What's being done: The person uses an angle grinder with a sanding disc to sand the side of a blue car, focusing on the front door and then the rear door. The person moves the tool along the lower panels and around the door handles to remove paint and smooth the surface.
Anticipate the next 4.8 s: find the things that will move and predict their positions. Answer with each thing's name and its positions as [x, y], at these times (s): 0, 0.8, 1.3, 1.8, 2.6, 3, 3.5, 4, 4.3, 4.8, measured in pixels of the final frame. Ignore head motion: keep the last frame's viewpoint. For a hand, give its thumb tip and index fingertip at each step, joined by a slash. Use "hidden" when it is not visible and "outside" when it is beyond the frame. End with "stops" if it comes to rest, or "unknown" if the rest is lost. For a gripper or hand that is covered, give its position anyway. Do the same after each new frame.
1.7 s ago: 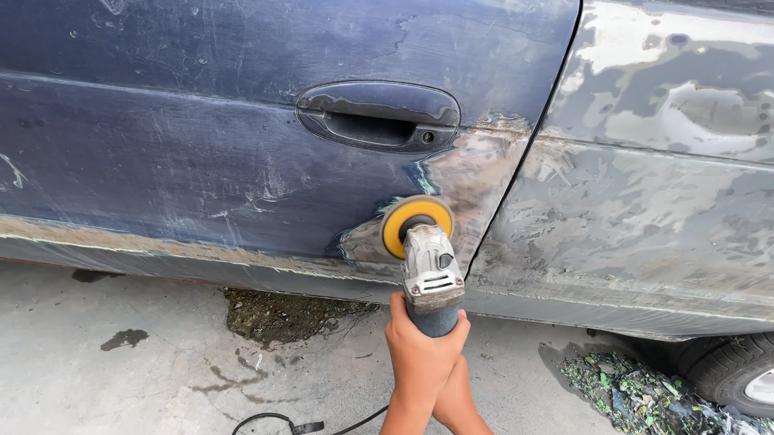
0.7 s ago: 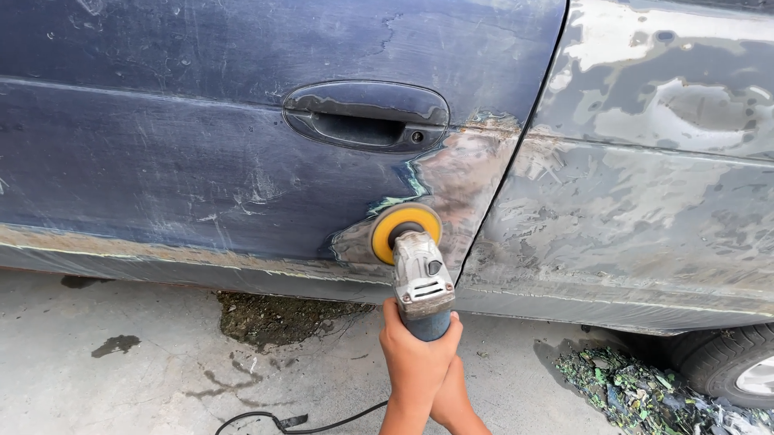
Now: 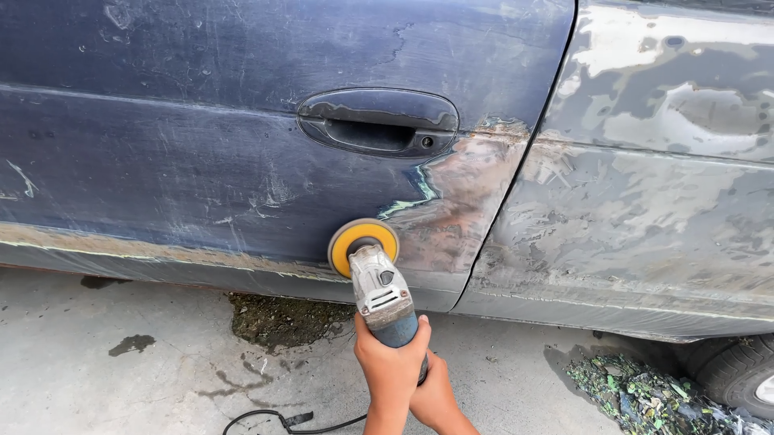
angle grinder with yellow sanding disc: [381, 290] [390, 279] [450, 276] [426, 273] [388, 294] [384, 297] [383, 290] [373, 292] [380, 286] [413, 278]
left hand: [422, 317]/[386, 313] [429, 313]/[394, 307] [477, 322]/[440, 318] [460, 314]/[424, 312] [427, 328]/[394, 319] [423, 332]/[391, 324] [425, 325]/[392, 315] [413, 324]/[379, 314] [421, 320]/[387, 315] [447, 315]/[412, 313]
right hand: [393, 372]/[400, 367] [400, 371]/[411, 368] [441, 379]/[447, 382] [429, 380]/[440, 373] [406, 391]/[414, 382] [402, 395]/[410, 381] [407, 390]/[413, 380] [401, 390]/[405, 381] [404, 387]/[412, 380] [409, 385]/[418, 372]

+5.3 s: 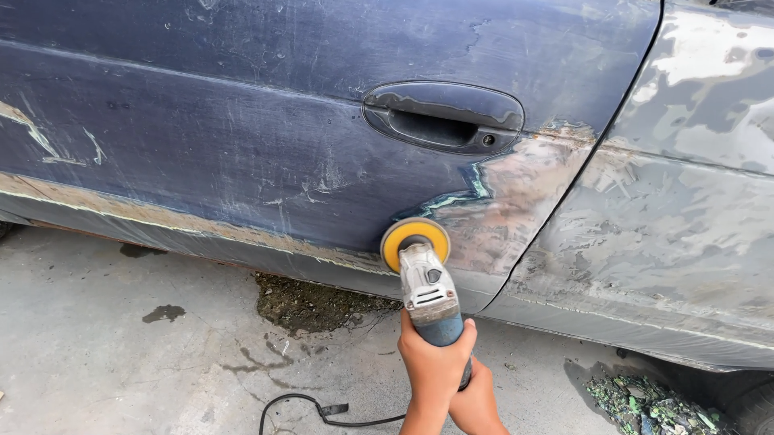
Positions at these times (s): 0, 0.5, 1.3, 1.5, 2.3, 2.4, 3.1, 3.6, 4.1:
angle grinder with yellow sanding disc: [428, 288] [489, 284] [530, 268] [520, 266] [515, 268] [517, 266] [516, 261] [533, 247] [523, 250]
left hand: [467, 321]/[433, 313] [531, 330]/[490, 318] [564, 332]/[538, 304] [556, 327]/[529, 302] [550, 328]/[524, 302] [551, 326]/[524, 301] [552, 318]/[521, 297] [565, 310]/[531, 291] [557, 311]/[521, 296]
right hand: [430, 382]/[440, 374] [476, 389]/[489, 391] [512, 381]/[522, 392] [505, 378]/[515, 387] [502, 374]/[510, 383] [502, 373]/[508, 381] [506, 370]/[514, 380] [512, 365]/[522, 376] [508, 363]/[517, 375]

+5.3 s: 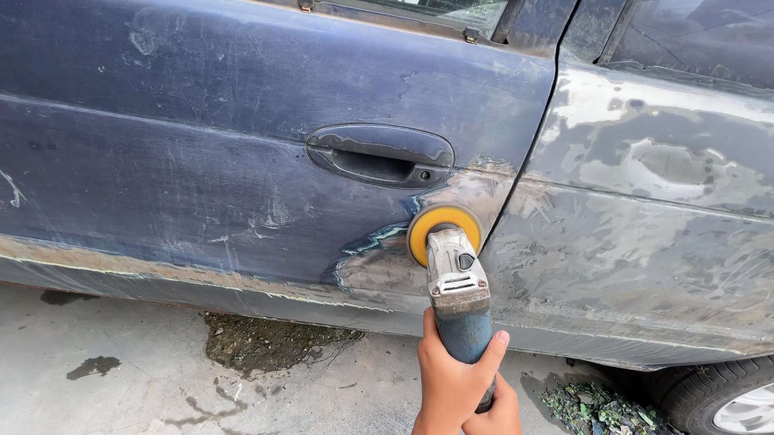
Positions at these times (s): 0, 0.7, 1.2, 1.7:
angle grinder with yellow sanding disc: [456, 280] [479, 259] [469, 261] [485, 253]
left hand: [501, 335]/[462, 323] [526, 321]/[480, 304] [519, 324]/[475, 313] [532, 314]/[483, 299]
right hand: [460, 396]/[463, 372] [480, 392]/[481, 373] [476, 390]/[479, 373] [488, 390]/[490, 383]

